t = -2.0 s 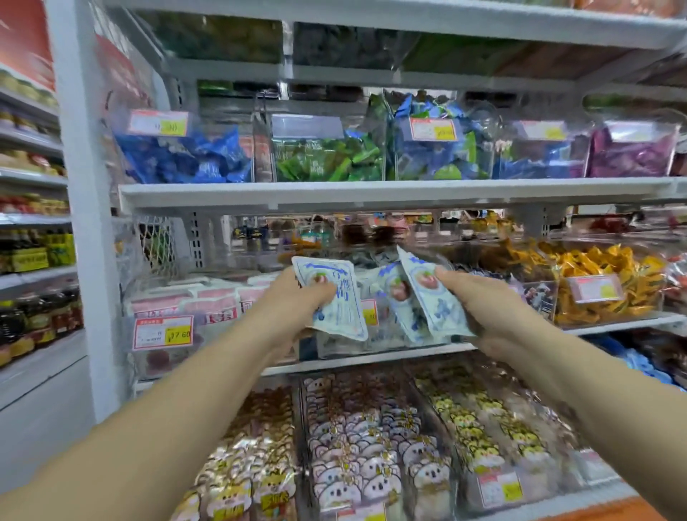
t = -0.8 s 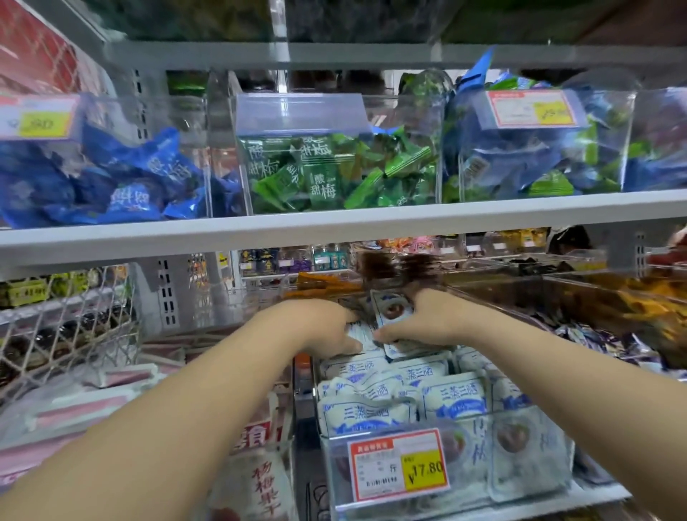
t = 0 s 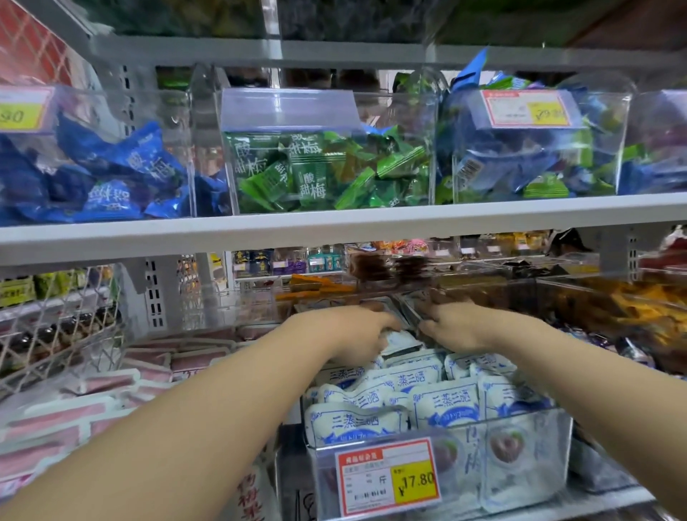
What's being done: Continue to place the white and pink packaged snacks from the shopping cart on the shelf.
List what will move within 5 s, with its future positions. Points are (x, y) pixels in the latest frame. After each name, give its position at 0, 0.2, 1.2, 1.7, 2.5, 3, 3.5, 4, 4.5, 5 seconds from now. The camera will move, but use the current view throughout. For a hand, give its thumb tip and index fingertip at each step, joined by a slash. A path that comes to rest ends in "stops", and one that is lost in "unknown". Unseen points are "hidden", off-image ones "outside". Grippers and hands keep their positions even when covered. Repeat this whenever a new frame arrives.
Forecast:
left hand: (386, 337)/(401, 321) (388, 337)/(408, 316) (485, 356)/(487, 321) unknown
right hand: (419, 322)/(421, 321) (421, 331)/(406, 303) (517, 388)/(489, 346) unknown

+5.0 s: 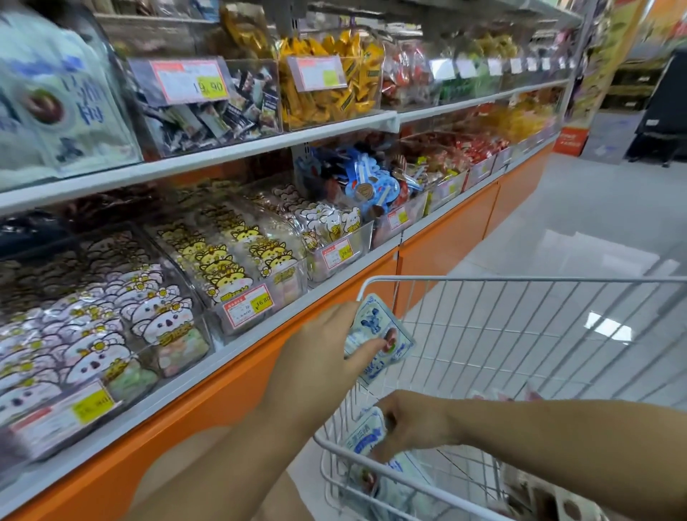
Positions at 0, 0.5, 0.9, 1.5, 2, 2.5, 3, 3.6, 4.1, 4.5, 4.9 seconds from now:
white and blue snack packet: (378, 337) (212, 241) outside outside outside outside hidden hidden hidden hidden hidden
white and blue snack packet: (372, 451) (369, 266) (24, 158) outside outside outside outside (40, 14) outside hidden hidden
white and blue snack packet: (395, 492) (313, 282) outside outside outside outside outside outside outside outside outside
left hand: (384, 339)/(370, 325) (198, 213)/(170, 203) outside outside outside outside outside outside outside outside outside
right hand: (367, 465)/(365, 454) (337, 251)/(344, 240) outside outside outside outside outside outside outside outside outside

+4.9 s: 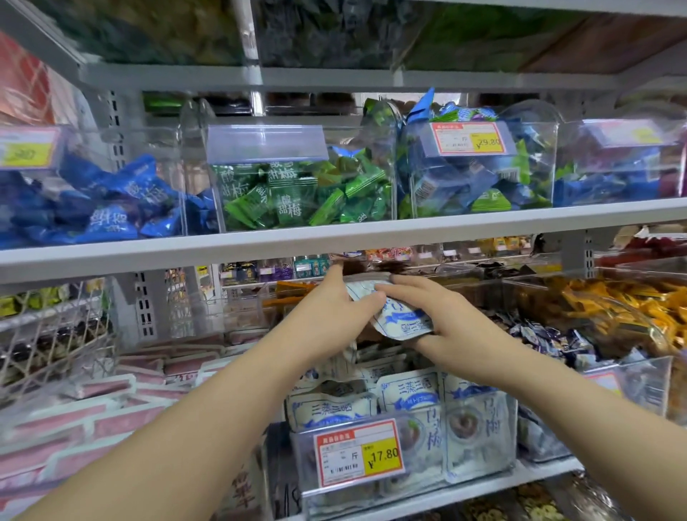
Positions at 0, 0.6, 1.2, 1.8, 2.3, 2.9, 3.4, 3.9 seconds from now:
white and blue snack packet: (392, 312) (398, 284) (375, 306) (368, 349) (424, 346) (424, 346) (424, 346) hidden
left hand: (383, 292)/(348, 266) (381, 294)/(381, 255) (337, 294)/(357, 290) (351, 358)/(344, 337) (383, 326)/(375, 301) (432, 370)/(401, 330) (439, 351)/(407, 309) outside
right hand: (412, 337)/(370, 284) (387, 313)/(382, 293) (379, 338)/(365, 281) (381, 343)/(384, 338) (425, 321)/(414, 292) (431, 350)/(417, 325) (456, 344)/(438, 313) outside

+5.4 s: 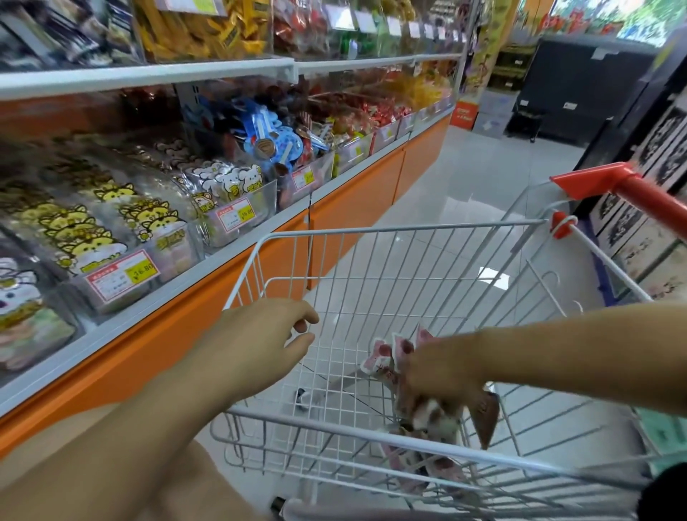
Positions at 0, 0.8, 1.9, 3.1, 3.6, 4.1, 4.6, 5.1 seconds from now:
bunch of white and pink snack packets: (432, 414) (72, 195) hidden hidden hidden hidden hidden hidden
left hand: (317, 329)/(325, 312) (14, 229)/(80, 239) unknown
right hand: (429, 411)/(411, 395) (91, 150)/(81, 150) unknown

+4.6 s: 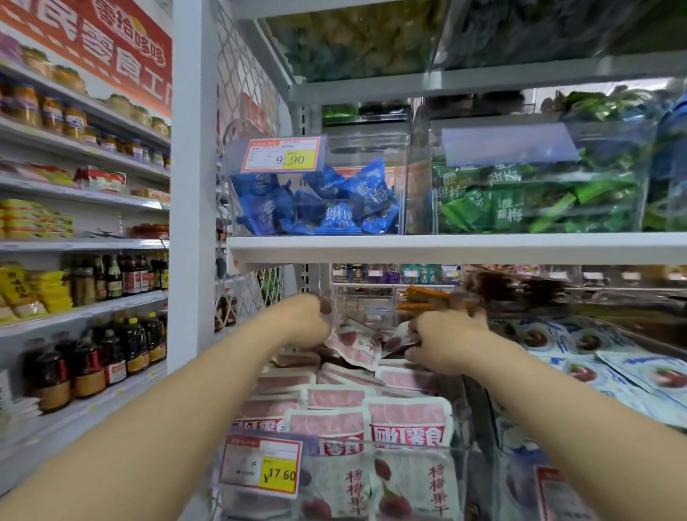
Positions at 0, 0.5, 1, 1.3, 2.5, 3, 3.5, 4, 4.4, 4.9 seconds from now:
bunch of white and pink snack packets: (356, 344) (346, 339) (351, 339) (341, 326) (350, 347) (361, 347) (362, 338) (349, 334) stops
left hand: (328, 328)/(331, 315) (328, 361)/(327, 334) (330, 351)/(309, 338) (303, 330)/(304, 321) (323, 335)/(329, 313) (352, 364)/(371, 326) (331, 351)/(364, 318) (337, 348)/(339, 331) (351, 340)/(353, 338) (360, 372)/(356, 380)
right hand: (410, 351)/(414, 340) (336, 368)/(344, 327) (359, 341)/(366, 333) (364, 332)/(369, 328) (407, 337)/(382, 328) (413, 360)/(397, 351) (404, 373)/(404, 369) (369, 362)/(368, 352) (376, 364)/(388, 367) (392, 389)/(390, 384)

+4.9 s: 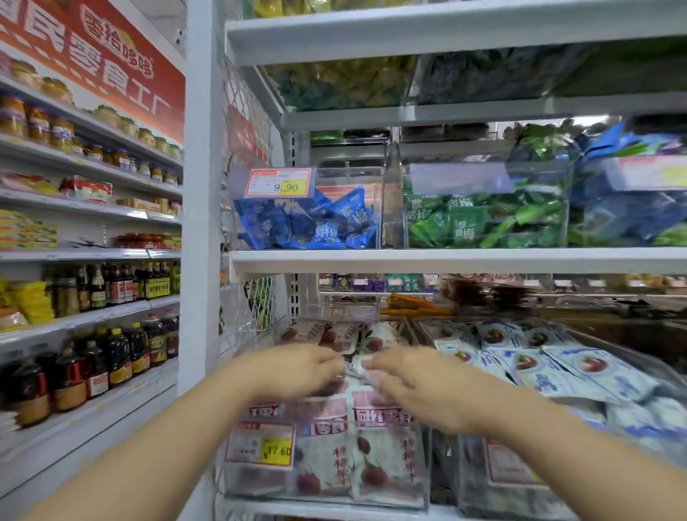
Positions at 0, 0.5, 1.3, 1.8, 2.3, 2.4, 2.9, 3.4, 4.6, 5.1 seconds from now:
bunch of white and pink snack packets: hidden hidden hidden hidden hidden hidden hidden hidden (380, 475) (335, 342)
right hand: (371, 379)/(370, 376) (398, 398)/(385, 398) unknown

